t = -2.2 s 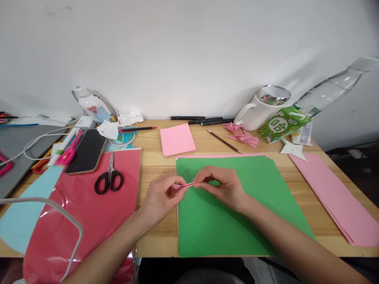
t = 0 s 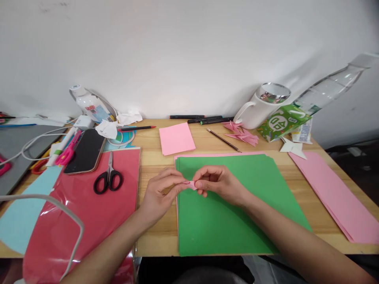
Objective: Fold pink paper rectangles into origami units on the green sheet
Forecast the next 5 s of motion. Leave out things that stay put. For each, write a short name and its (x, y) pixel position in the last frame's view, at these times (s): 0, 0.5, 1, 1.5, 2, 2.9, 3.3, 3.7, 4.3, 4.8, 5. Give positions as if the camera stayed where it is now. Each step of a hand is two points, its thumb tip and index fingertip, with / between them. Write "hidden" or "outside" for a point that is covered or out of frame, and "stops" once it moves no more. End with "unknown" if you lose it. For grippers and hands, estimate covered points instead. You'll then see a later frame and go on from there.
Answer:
small folded pink origami unit: (191, 185) (187, 183) (186, 187) (189, 189) (191, 192) (189, 186) (184, 185) (184, 191) (186, 190) (191, 185) (190, 187)
left hand: (188, 185)/(192, 186) (191, 184)/(189, 185) (190, 182)/(190, 188) (192, 183)/(189, 185) (192, 183)/(189, 187) (192, 185)/(190, 184) (188, 180)/(185, 180) (190, 186)/(190, 188) (192, 189)/(192, 190) (190, 194)/(193, 182) (192, 192)/(194, 188)
right hand: (194, 186)/(194, 184) (194, 191)/(189, 181) (191, 188)/(184, 181) (191, 186)/(187, 183) (192, 184)/(190, 188) (191, 184)/(190, 184) (193, 188)/(185, 188) (191, 192)/(187, 192) (192, 193)/(189, 193) (190, 187)/(193, 187) (190, 190)/(193, 189)

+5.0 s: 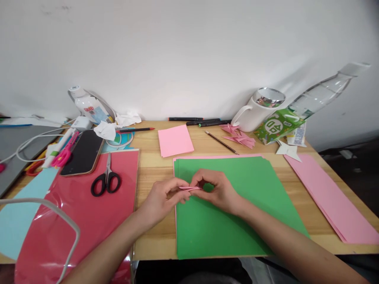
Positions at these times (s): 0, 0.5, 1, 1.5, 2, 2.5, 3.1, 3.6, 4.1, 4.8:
left hand: (191, 194)/(193, 189) (190, 193)/(190, 189) (189, 189)/(191, 189) (187, 188)/(190, 185) (188, 189)/(189, 182) (189, 190)/(190, 186) (192, 190)/(190, 189) (188, 187)/(189, 183) (187, 184)/(188, 185) (187, 189)/(189, 192)

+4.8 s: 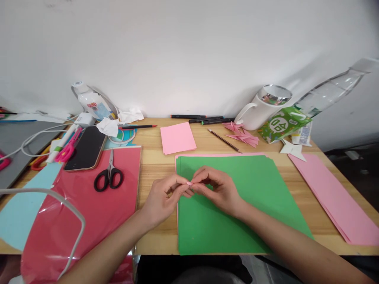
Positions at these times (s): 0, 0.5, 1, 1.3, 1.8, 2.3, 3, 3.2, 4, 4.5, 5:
left hand: (189, 187)/(191, 189) (192, 191)/(191, 187) (191, 185)/(186, 188) (193, 183)/(185, 185) (194, 185)/(188, 187) (191, 179)/(186, 184) (194, 183)/(191, 189) (193, 182)/(191, 189) (197, 188)/(188, 191) (195, 185)/(196, 192) (193, 188)/(190, 186)
right hand: (192, 188)/(193, 188) (194, 186)/(193, 188) (191, 187)/(196, 191) (191, 187)/(194, 183) (192, 189)/(194, 182) (196, 185)/(197, 176) (198, 181)/(198, 174) (199, 181)/(200, 180) (195, 186)/(198, 190) (192, 179)/(196, 184) (188, 188)/(189, 184)

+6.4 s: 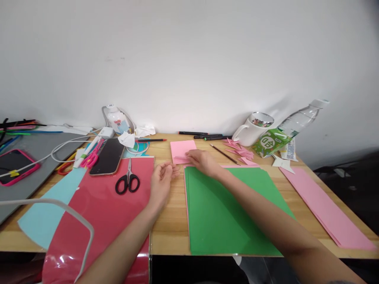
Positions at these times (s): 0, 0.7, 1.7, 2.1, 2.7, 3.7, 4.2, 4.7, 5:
pink paper sheet: (184, 151) (178, 164) (189, 183) (189, 182) (190, 183) (189, 184) (190, 183) (193, 183) (195, 197)
left hand: (173, 164)/(172, 164) (159, 156)/(178, 156) (190, 173)/(187, 176) (185, 170)/(187, 174) (186, 171)/(187, 176) (186, 172)/(187, 176) (185, 172)/(186, 177) (189, 173)/(188, 178) (194, 186)/(194, 189)
right hand: (188, 157)/(186, 160) (190, 172)/(186, 175) (198, 180)/(197, 177) (199, 178)/(198, 177) (199, 178)/(199, 179) (198, 177)/(200, 182) (199, 177)/(200, 182) (201, 176)/(203, 181) (200, 188)/(204, 191)

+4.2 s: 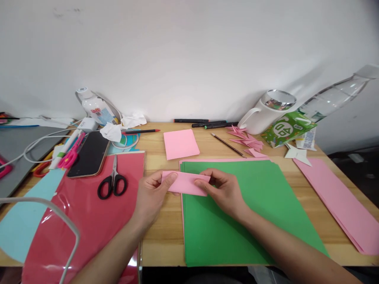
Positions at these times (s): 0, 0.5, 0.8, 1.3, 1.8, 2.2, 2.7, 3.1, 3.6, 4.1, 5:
pink paper sheet: (185, 183) (189, 183) (192, 200) (191, 200) (192, 197) (196, 192) (192, 186) (192, 185) (193, 185) (191, 181) (189, 182)
left hand: (178, 175)/(180, 179) (182, 176)/(182, 181) (188, 191)/(189, 194) (192, 191)/(189, 197) (192, 189)/(191, 195) (192, 188)/(190, 195) (191, 183)/(185, 191) (190, 183)/(185, 189) (190, 183)/(187, 189) (186, 180)/(185, 186) (185, 179)/(183, 184)
right hand: (195, 181)/(197, 184) (197, 179)/(200, 183) (195, 193)/(202, 195) (197, 193)/(202, 189) (197, 191)/(200, 185) (197, 181)/(199, 172) (191, 191)/(192, 175) (192, 192)/(193, 175) (192, 193)/(193, 177) (195, 199)/(197, 186) (194, 194)/(195, 186)

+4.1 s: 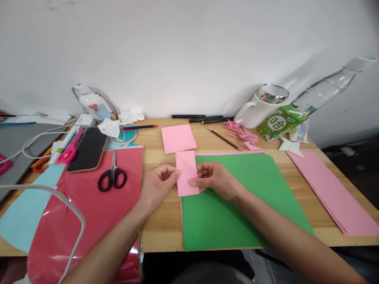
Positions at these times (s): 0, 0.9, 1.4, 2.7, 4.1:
pink paper sheet: (187, 173) (186, 173) (189, 178) (191, 185) (194, 190)
left hand: (182, 171)/(181, 177) (181, 170)/(180, 175) (185, 175)/(183, 180) (189, 180)/(182, 187) (184, 175)/(179, 190)
right hand: (191, 188)/(194, 177) (190, 184)/(191, 177) (191, 183)/(194, 177) (196, 167)/(202, 172) (200, 179)/(203, 184)

